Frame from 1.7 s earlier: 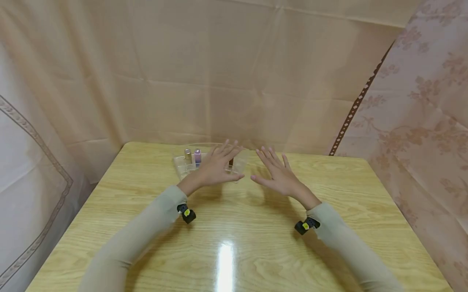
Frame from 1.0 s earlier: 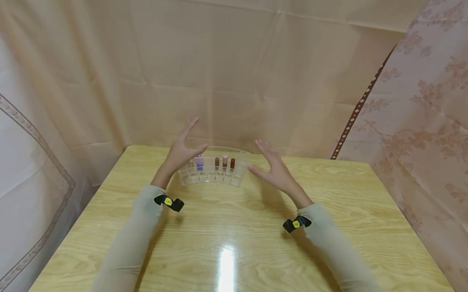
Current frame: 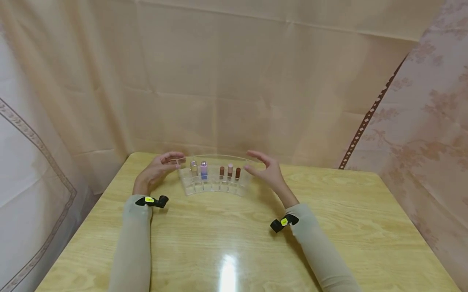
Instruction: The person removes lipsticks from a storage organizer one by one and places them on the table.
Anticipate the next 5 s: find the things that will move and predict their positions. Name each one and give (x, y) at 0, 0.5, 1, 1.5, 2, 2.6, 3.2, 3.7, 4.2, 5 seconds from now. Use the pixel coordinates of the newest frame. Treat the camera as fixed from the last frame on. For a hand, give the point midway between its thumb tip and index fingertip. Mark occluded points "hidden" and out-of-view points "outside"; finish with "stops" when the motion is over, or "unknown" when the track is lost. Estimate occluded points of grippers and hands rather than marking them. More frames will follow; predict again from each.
right hand: (247, 159) (237, 166) (236, 166) (236, 166) (237, 167) stops

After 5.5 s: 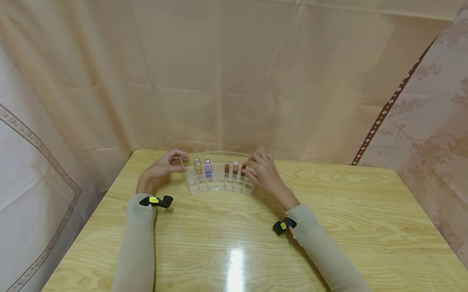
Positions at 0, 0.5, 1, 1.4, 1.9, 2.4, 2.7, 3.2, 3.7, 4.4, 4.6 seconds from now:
dark red lipstick: (243, 170) (243, 169) (253, 160) (263, 153) (271, 155) (275, 157) (275, 159) (275, 162) stops
right hand: (244, 168) (244, 166) (254, 157) (265, 149) (274, 152) (277, 154) (277, 156) (277, 159) (275, 161) stops

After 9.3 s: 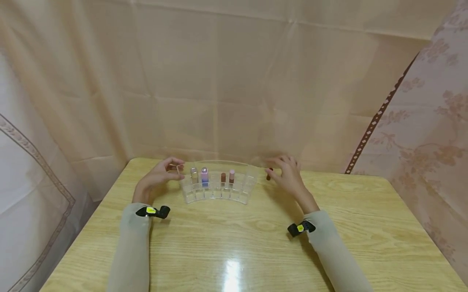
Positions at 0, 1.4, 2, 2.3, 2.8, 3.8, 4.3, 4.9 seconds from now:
right hand: (266, 166) (231, 170) (232, 172) stops

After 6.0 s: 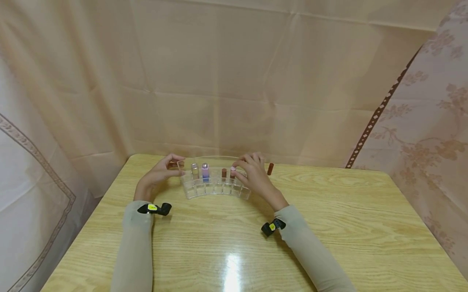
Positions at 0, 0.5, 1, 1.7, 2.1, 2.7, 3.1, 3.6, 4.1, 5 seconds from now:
brown lipstick with pink top: (233, 173) (232, 173) (233, 172) (233, 171) (233, 171) (237, 168) (243, 163) (254, 162) (265, 162) (275, 158)
right hand: (233, 170) (233, 170) (234, 169) (233, 168) (234, 167) (237, 163) (243, 159) (256, 157) (265, 158) (277, 156)

